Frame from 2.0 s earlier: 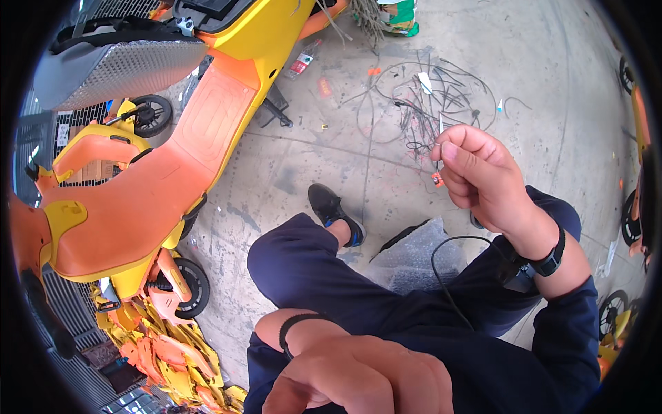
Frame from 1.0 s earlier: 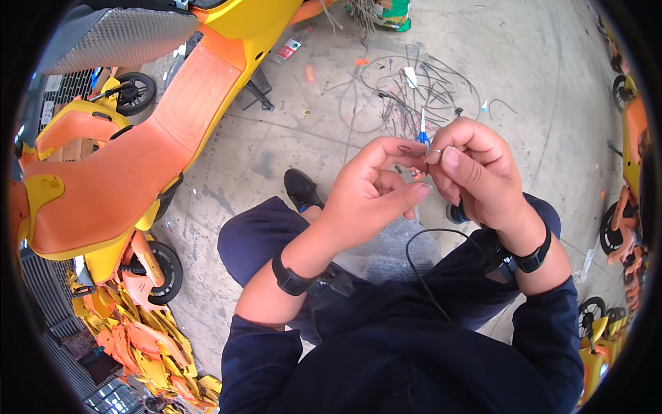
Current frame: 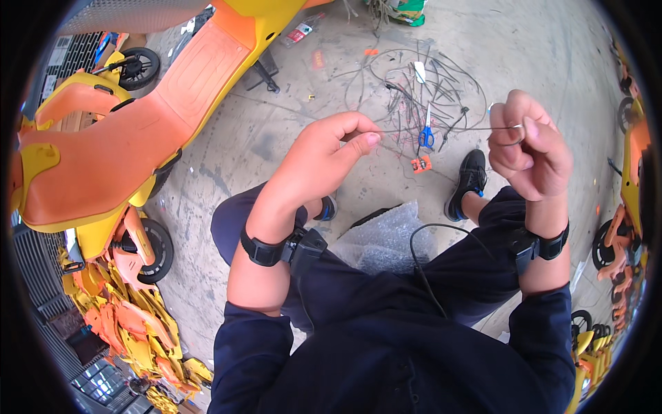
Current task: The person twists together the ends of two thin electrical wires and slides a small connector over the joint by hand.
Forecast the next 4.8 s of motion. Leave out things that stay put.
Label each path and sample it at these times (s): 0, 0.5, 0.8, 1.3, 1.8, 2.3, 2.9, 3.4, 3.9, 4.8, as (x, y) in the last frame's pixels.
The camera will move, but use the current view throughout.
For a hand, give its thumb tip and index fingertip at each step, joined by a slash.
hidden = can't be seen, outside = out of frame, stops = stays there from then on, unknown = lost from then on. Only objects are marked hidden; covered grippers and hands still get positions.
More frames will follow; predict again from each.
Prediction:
thin black wire: (434, 129) (443, 141) (425, 151) (423, 158) (434, 161) (432, 159) (427, 158) (429, 161) (421, 156) (420, 158)
left hand: (376, 140)/(376, 139) (416, 158)/(411, 117) (416, 160)/(406, 157) (414, 163)/(411, 160) (425, 161)/(422, 165) (418, 161)/(420, 170) (417, 169)/(417, 164) (415, 167)/(412, 167) (415, 163)/(410, 162) (415, 159)/(405, 180)
right hand: (530, 122)/(516, 131) (464, 122)/(448, 129) (442, 147)/(433, 151) (428, 168)/(430, 164) (446, 167)/(439, 181) (459, 153)/(455, 173) (438, 162)/(439, 156) (444, 169)/(443, 165) (429, 166)/(427, 186) (428, 168)/(421, 181)

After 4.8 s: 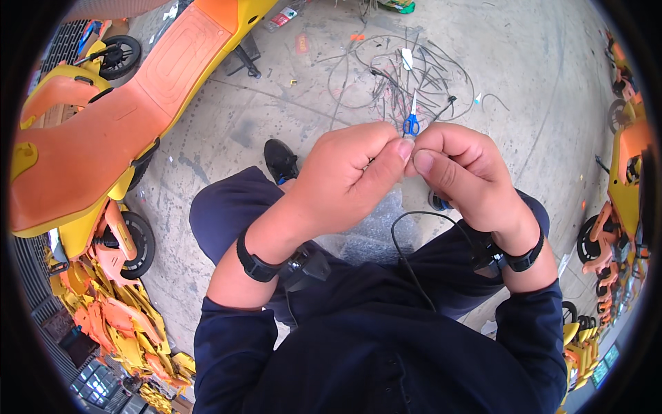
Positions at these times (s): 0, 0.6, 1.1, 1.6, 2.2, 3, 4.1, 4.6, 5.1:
thin black wire: (411, 148) (432, 151) (429, 156) (413, 153) (412, 141) (420, 158) (406, 146) (407, 138) (403, 146)
left hand: (405, 148)/(393, 171) (360, 109)/(374, 154) (408, 166)/(418, 142) (384, 149)/(400, 137) (384, 146)/(394, 132) (398, 156)/(406, 145) (382, 142)/(398, 132) (393, 143)/(401, 131) (386, 147)/(392, 140)
right hand: (418, 159)/(411, 173) (465, 139)/(445, 159) (455, 155)/(439, 170) (445, 161)/(430, 171) (442, 146)/(426, 147) (437, 160)/(419, 172) (417, 153)/(413, 147) stops

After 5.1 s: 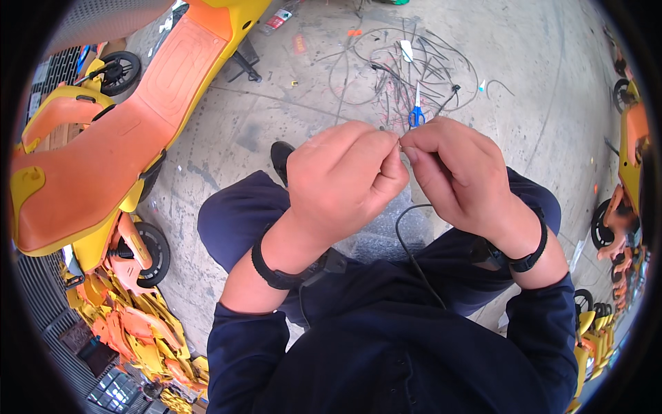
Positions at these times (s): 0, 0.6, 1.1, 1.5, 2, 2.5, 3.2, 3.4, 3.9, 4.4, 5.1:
thin black wire: (399, 143) (401, 136) (395, 143) (395, 138) (399, 141) (396, 140) (411, 135) (410, 140) (399, 132) (406, 142) (394, 145)
left hand: (383, 145)/(388, 138) (392, 147)/(392, 132) (373, 150)/(382, 146) (364, 133)/(359, 134) (390, 149)/(382, 148) (376, 140)/(378, 140) (406, 148)/(411, 142) (393, 145)/(399, 129) (390, 137)/(393, 118) (388, 145)/(397, 128) (374, 146)/(381, 141)
right hand: (417, 152)/(411, 145) (419, 144)/(416, 135) (416, 152)/(409, 143) (421, 148)/(416, 139) (417, 149)/(414, 142) (418, 147)/(415, 139) (442, 128)/(429, 146) (427, 148)/(414, 171) (428, 156)/(417, 160) (421, 154)/(414, 140) (414, 161)/(410, 156)

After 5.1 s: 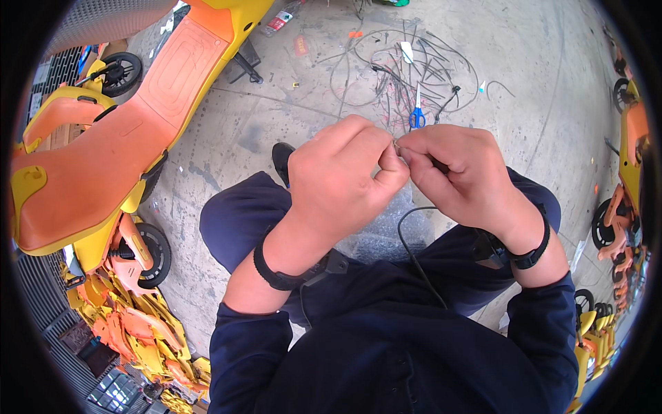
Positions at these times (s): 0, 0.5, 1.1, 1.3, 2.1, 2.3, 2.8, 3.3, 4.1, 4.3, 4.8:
thin black wire: (395, 146) (392, 145) (404, 130) (403, 133) (405, 153) (406, 170) (401, 180) (401, 188) (418, 165) (410, 164) (409, 156)
left hand: (376, 147)/(382, 141) (375, 152)/(374, 148) (387, 143)/(389, 134) (384, 143)/(383, 136) (409, 171)/(390, 158) (394, 169)/(386, 169) (391, 164)/(385, 194) (297, 100)/(323, 146) (402, 173)/(408, 154) (395, 165)/(403, 150) (397, 159)/(399, 150)
right hand: (415, 162)/(411, 156) (417, 162)/(412, 157) (436, 132)/(423, 144) (433, 139)/(419, 161) (423, 170)/(419, 166) (419, 181)/(416, 181) (422, 194)/(410, 205) (441, 198)/(430, 211) (436, 171)/(424, 182) (429, 170)/(418, 180) (429, 162)/(421, 159)

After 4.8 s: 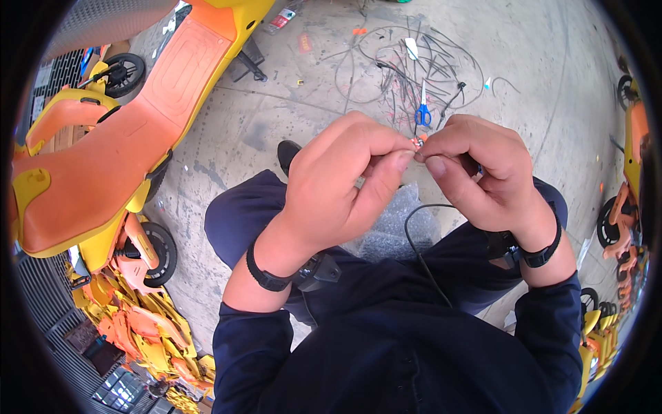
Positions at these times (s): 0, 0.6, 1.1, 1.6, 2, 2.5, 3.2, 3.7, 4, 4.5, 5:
thin black wire: (416, 154) (421, 157) (419, 150) (414, 140) (425, 130) (422, 133) (432, 133) (430, 140) (428, 135) (419, 137) (422, 136)
left hand: (404, 157)/(406, 148) (407, 159)/(410, 165) (402, 157)/(410, 143) (402, 146)/(406, 144) (411, 143)/(414, 141) (413, 135)/(412, 139) (424, 147)/(422, 135) (413, 140)/(417, 127) (410, 145)/(408, 123) (407, 143)/(409, 132) (410, 139)/(412, 130)
right hand: (436, 161)/(428, 157) (439, 157)/(432, 160) (440, 145)/(429, 159) (431, 141)/(428, 142) (438, 140)/(436, 134) (441, 146)/(436, 136) (453, 131)/(449, 129) (450, 150)/(444, 148) (448, 153)/(445, 144) (432, 153)/(432, 141) (442, 149)/(436, 141)

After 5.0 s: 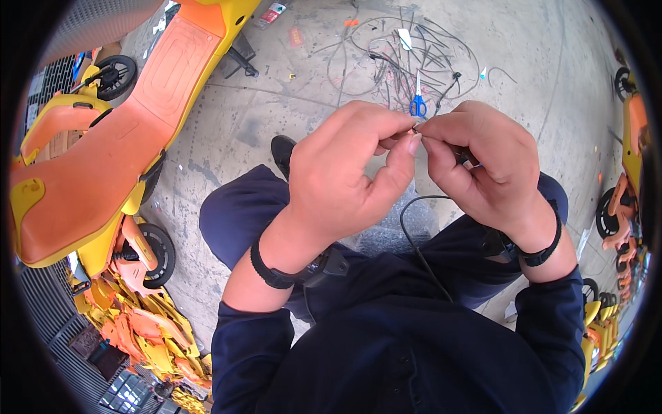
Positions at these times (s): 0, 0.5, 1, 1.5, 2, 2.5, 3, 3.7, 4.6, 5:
thin black wire: (416, 128) (411, 135) (420, 127) (405, 135) (409, 150) (398, 142) (391, 139) (400, 123) (397, 146) (402, 145)
left hand: (403, 132)/(406, 122) (393, 135)/(397, 122) (400, 136)/(399, 129) (390, 135)/(393, 139) (404, 138)/(396, 142) (388, 124)/(383, 145) (384, 117)/(379, 146) (357, 118)/(350, 113) (381, 153)/(381, 142) (375, 145)/(383, 135)
right hand: (438, 141)/(431, 133) (434, 146)/(431, 138) (444, 132)/(442, 126) (433, 138)/(423, 130) (421, 171)/(414, 169) (424, 153)/(412, 143) (417, 142)/(410, 130) (448, 145)/(436, 159) (431, 147)/(425, 144) (418, 151)/(403, 178)

